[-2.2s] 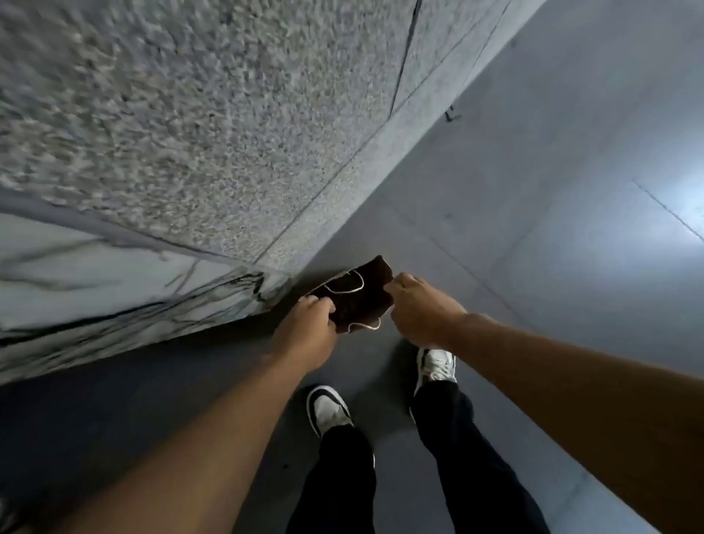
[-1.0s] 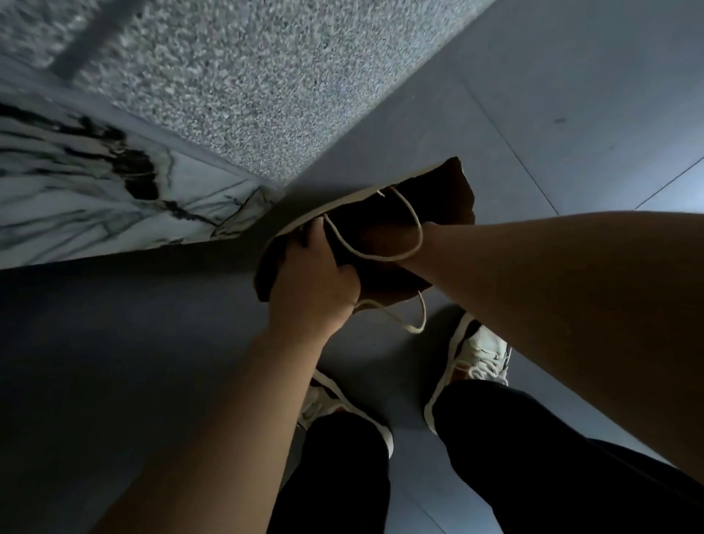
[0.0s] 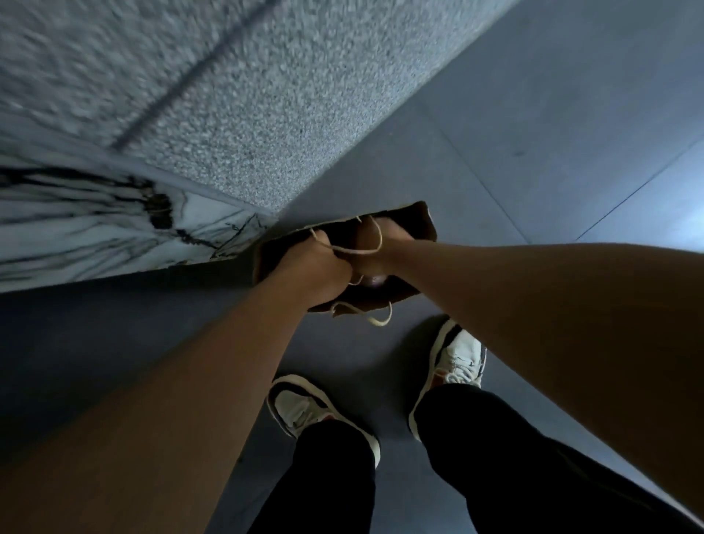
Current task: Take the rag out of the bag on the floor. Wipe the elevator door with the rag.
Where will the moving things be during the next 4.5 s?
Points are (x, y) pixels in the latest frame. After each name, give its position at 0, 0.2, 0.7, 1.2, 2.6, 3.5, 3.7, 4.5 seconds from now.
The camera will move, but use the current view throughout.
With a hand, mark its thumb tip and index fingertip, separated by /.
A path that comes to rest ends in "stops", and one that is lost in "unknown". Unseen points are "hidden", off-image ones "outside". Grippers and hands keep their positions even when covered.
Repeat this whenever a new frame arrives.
right hand: (351, 260)/(352, 243) (328, 241)/(361, 255) unknown

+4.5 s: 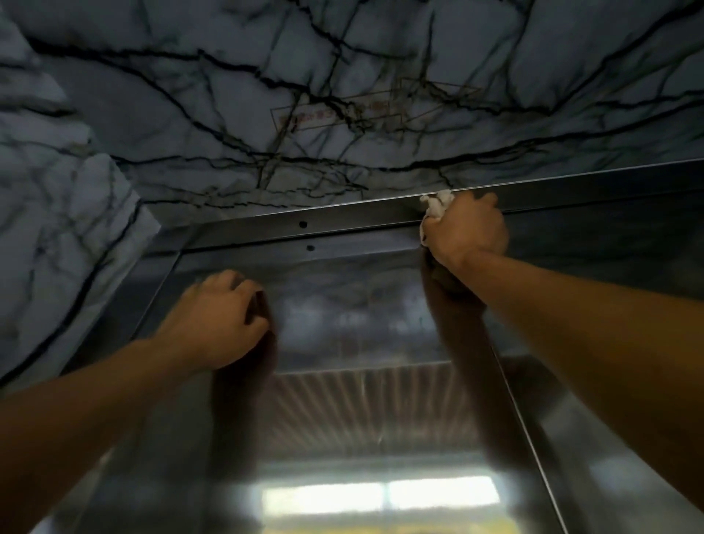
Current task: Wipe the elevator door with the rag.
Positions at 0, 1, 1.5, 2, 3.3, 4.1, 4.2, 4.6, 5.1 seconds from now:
crumpled beige rag: (437, 214) (322, 222) (210, 238) (156, 241) (82, 365) (5, 496) outside outside outside
left hand: (266, 318)/(261, 288) (160, 318)/(154, 292) (137, 309)/(133, 278) (132, 297)/(135, 274) outside/(22, 341) outside outside outside unknown
right hand: (430, 213)/(460, 209) (327, 225)/(335, 220) (223, 243)/(231, 236) (166, 242)/(173, 246) (66, 386)/(86, 361) outside/(19, 475) outside/(4, 499) outside outside

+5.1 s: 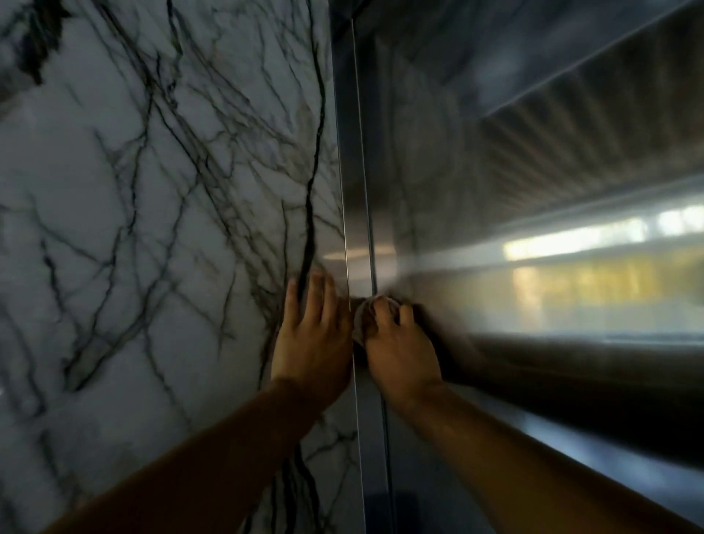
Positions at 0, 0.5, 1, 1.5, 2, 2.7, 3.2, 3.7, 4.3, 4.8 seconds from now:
crumpled beige rag: (370, 315) (373, 404) outside outside outside outside outside outside outside outside
left hand: (351, 341)/(341, 285) (355, 460)/(341, 404) outside outside outside outside outside outside outside outside
right hand: (371, 340)/(365, 301) (380, 423)/(376, 387) outside/(385, 515) outside outside outside outside outside outside outside

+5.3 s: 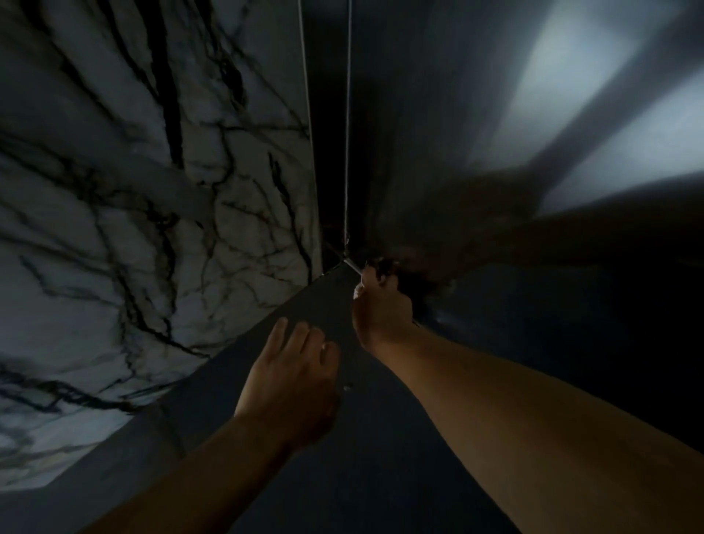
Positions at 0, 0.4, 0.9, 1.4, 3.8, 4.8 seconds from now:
crumpled beige rag: (361, 288) (412, 341) (500, 409) (589, 487) hidden hidden
left hand: (337, 387)/(328, 336) (382, 414)/(372, 368) (459, 473)/(456, 431) (569, 529)/(554, 477) outside/(611, 512) unknown
right hand: (364, 301)/(366, 273) (416, 365)/(422, 320) (508, 436)/(500, 390) (595, 500)/(580, 454) outside unknown

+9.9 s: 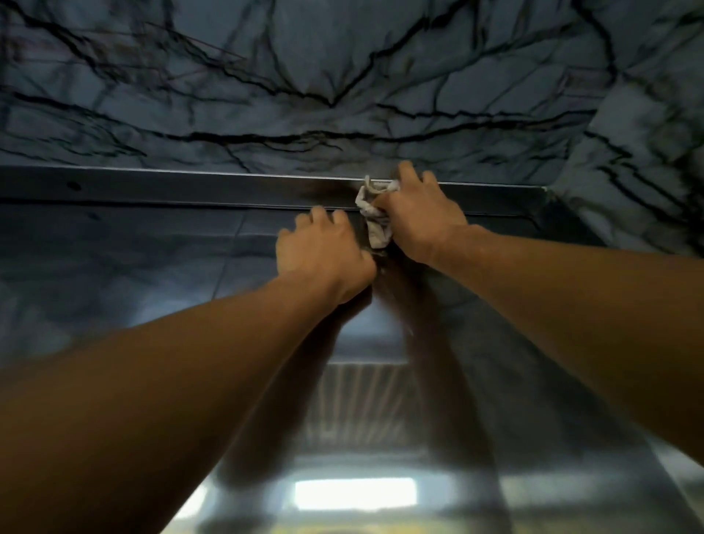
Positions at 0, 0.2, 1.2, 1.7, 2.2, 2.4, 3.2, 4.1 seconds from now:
crumpled beige rag: (375, 209) (433, 213) (504, 239) (540, 271) (609, 363) (658, 425) outside hidden
left hand: (359, 248)/(332, 224) (411, 249)/(380, 228) (491, 263)/(455, 241) (524, 311)/(475, 276) (587, 431)/(514, 352) (632, 509)/(538, 398) unknown
right hand: (391, 223)/(375, 199) (459, 226)/(435, 204) (526, 247)/(531, 218) (560, 283)/(551, 253) (649, 388)/(625, 323) outside/(657, 380) outside unknown

